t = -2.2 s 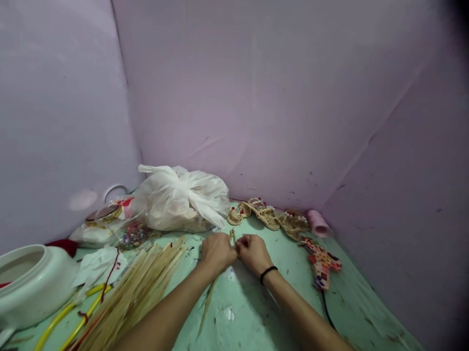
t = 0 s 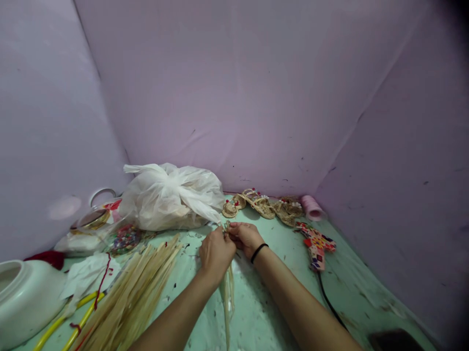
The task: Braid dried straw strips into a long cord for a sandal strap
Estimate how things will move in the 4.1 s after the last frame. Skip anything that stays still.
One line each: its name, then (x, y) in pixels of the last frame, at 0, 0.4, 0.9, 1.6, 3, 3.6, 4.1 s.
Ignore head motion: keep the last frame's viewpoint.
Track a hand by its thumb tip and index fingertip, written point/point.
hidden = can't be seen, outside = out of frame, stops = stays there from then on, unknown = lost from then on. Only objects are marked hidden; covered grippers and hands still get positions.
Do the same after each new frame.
right hand: (228, 231)/(231, 224) (228, 233)/(233, 228) (229, 231)/(229, 228) (232, 230)/(230, 233) (234, 236)/(232, 239) (232, 233)/(232, 236) (236, 222)/(234, 225)

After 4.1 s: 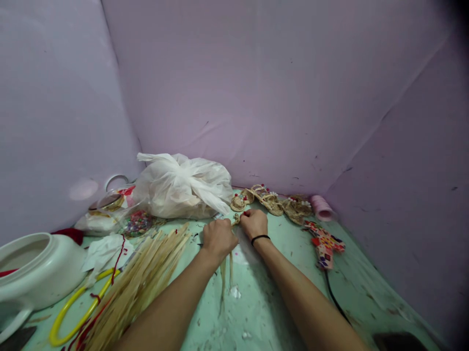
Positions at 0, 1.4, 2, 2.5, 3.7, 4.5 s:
right hand: (245, 216)/(242, 219) (249, 219)/(246, 222) (237, 231)/(232, 228) (238, 241)/(234, 240) (238, 236)/(235, 238) (233, 236)/(235, 235)

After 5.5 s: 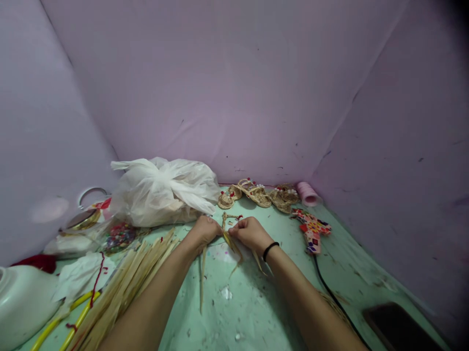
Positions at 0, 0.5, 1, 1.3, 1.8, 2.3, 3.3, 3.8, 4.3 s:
left hand: (222, 234)/(220, 234) (221, 233)/(218, 233) (223, 232)/(223, 233) (222, 233)/(223, 233) (220, 235)/(216, 237) (235, 248)/(234, 247) (224, 232)/(219, 233) (222, 235)/(215, 232) (224, 234)/(218, 235)
right hand: (230, 232)/(233, 239) (224, 240)/(221, 244) (228, 231)/(227, 231) (226, 232)/(224, 233) (229, 235)/(225, 237) (230, 236)/(229, 236) (230, 236)/(228, 240) (224, 236)/(224, 238) unknown

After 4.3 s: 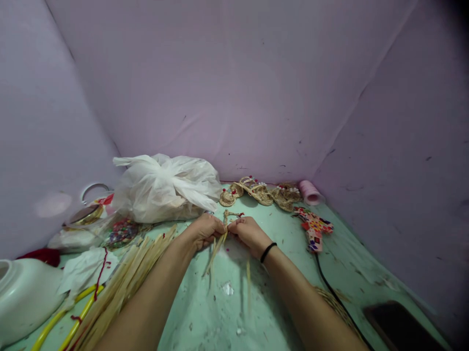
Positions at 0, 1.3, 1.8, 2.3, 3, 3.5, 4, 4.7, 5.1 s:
left hand: (226, 231)/(220, 231) (221, 221)/(224, 228) (224, 234)/(224, 235) (227, 231)/(220, 232) (221, 237)/(220, 240) (176, 229)/(180, 232) (163, 236)/(166, 236) (210, 236)/(212, 241) (220, 236)/(219, 239)

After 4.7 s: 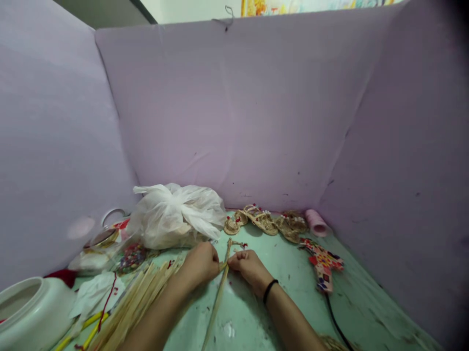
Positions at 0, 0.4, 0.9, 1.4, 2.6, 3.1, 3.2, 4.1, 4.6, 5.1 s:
braided straw cord: (226, 260) (227, 260) (227, 258) (230, 258) (229, 256) (227, 256) (226, 256) (228, 250) (226, 260) (225, 261)
dried straw strip: hidden (195, 305) (214, 314) (251, 317) (247, 324) (246, 323) (246, 317) hidden hidden hidden
left hand: (214, 264)/(216, 270) (224, 265)/(222, 268) (225, 262)/(223, 263) (230, 262)/(231, 264) (229, 264)/(219, 259) (227, 263)/(220, 262) (226, 262)/(222, 261) (230, 279)/(230, 277) (226, 268)/(225, 270) (225, 266)/(216, 263)
right hand: (231, 265)/(236, 268) (230, 264)/(232, 267) (231, 264)/(231, 266) (233, 264)/(231, 264) (237, 264)/(236, 270) (232, 252)/(232, 260) (233, 254)/(230, 257) (228, 267)/(235, 265) (228, 269)/(229, 270) (229, 275)/(227, 283)

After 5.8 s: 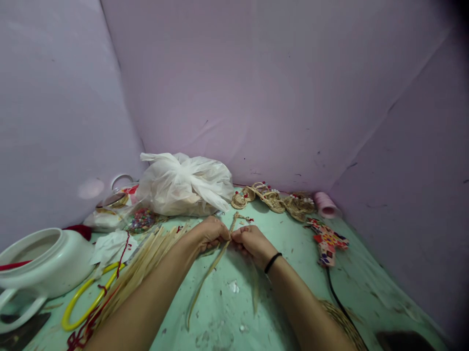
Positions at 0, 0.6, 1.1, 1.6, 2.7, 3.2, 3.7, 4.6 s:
dried straw strip: hidden hidden hidden hidden hidden (166, 269) (187, 261) (190, 269)
left hand: (229, 239)/(227, 239) (234, 241)/(230, 246) (230, 241)/(227, 243) (231, 240)/(224, 236) (183, 225)/(185, 227) (183, 234)/(186, 232) (213, 225)/(212, 229) (220, 249)/(218, 247)

